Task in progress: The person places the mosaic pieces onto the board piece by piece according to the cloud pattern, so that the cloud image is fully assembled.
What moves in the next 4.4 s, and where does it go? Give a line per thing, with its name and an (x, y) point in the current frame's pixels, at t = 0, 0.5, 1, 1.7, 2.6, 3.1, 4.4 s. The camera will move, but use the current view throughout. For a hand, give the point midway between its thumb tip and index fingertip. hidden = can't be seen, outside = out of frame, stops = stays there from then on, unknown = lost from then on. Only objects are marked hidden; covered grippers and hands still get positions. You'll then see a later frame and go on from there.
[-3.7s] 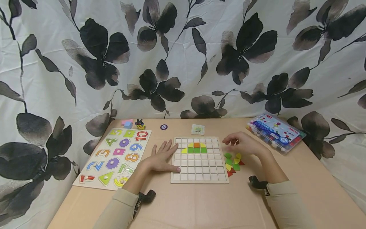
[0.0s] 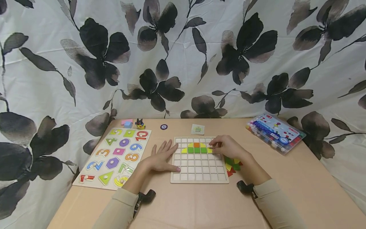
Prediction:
yellow mosaic piece: (237, 162) (237, 162) (237, 162) (235, 158) (204, 146) (187, 152) (185, 156)
right hand: (210, 149) (223, 149) (235, 161) (234, 158) (204, 148) (187, 155) (188, 150)

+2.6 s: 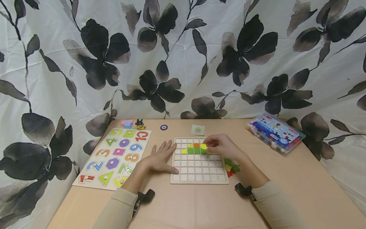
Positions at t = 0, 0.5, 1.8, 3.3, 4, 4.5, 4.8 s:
yellow mosaic piece: (204, 147) (187, 153) (184, 156) stops
green square tile: (227, 157) (227, 157) hidden (227, 156) (226, 152) (212, 148) (204, 148)
right hand: (204, 148) (187, 156) (188, 151) (226, 156) (224, 149) (212, 148) (205, 149)

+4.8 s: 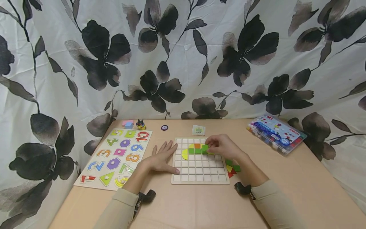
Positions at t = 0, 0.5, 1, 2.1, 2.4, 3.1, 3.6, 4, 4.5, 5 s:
green square tile: (205, 148) (195, 152) (192, 156) stops
green square tile: (229, 163) (229, 163) (229, 163) (229, 163) (229, 163) (229, 161) (226, 153) (220, 148) (207, 149) (199, 155)
right hand: (205, 149) (195, 155) (191, 159) (215, 153) (226, 158) (227, 163) (227, 153) (221, 148) (208, 150) (199, 157)

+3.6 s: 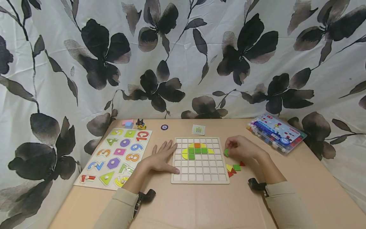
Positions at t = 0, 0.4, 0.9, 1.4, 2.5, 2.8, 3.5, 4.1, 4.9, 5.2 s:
green square tile: (226, 152) (220, 147) (207, 148) (199, 155) stops
green square tile: (237, 168) (237, 168) (237, 168) (237, 168) (237, 168) (237, 168) (236, 167) (234, 162) (228, 152) (224, 149)
right hand: (227, 152) (221, 147) (208, 150) (199, 156) (205, 154) (216, 156) (234, 168) (233, 164) (229, 151) (225, 149)

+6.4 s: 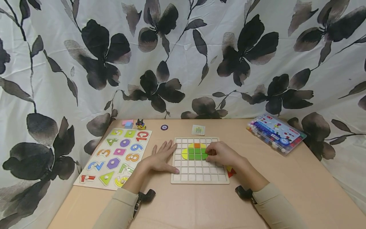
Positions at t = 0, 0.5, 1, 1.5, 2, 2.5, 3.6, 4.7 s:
yellow mosaic piece: (229, 169) (229, 169) (229, 169) (228, 167) (228, 164) (228, 160) (211, 157) (211, 156)
right hand: (204, 158) (205, 157) (220, 161) (227, 168) (227, 167) (228, 162) (210, 156) (213, 151)

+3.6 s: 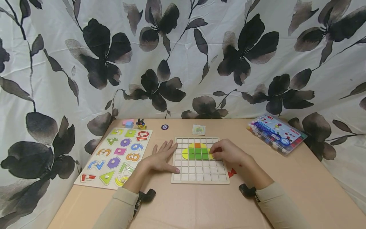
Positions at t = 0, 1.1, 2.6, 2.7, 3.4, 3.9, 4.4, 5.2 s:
red triangle tile: (242, 165) (242, 165) (241, 162) (239, 161) (233, 152) (220, 148) (202, 154) (193, 163)
right hand: (210, 156) (214, 150) (240, 163) (239, 162) (234, 153) (219, 149) (201, 156) (191, 166)

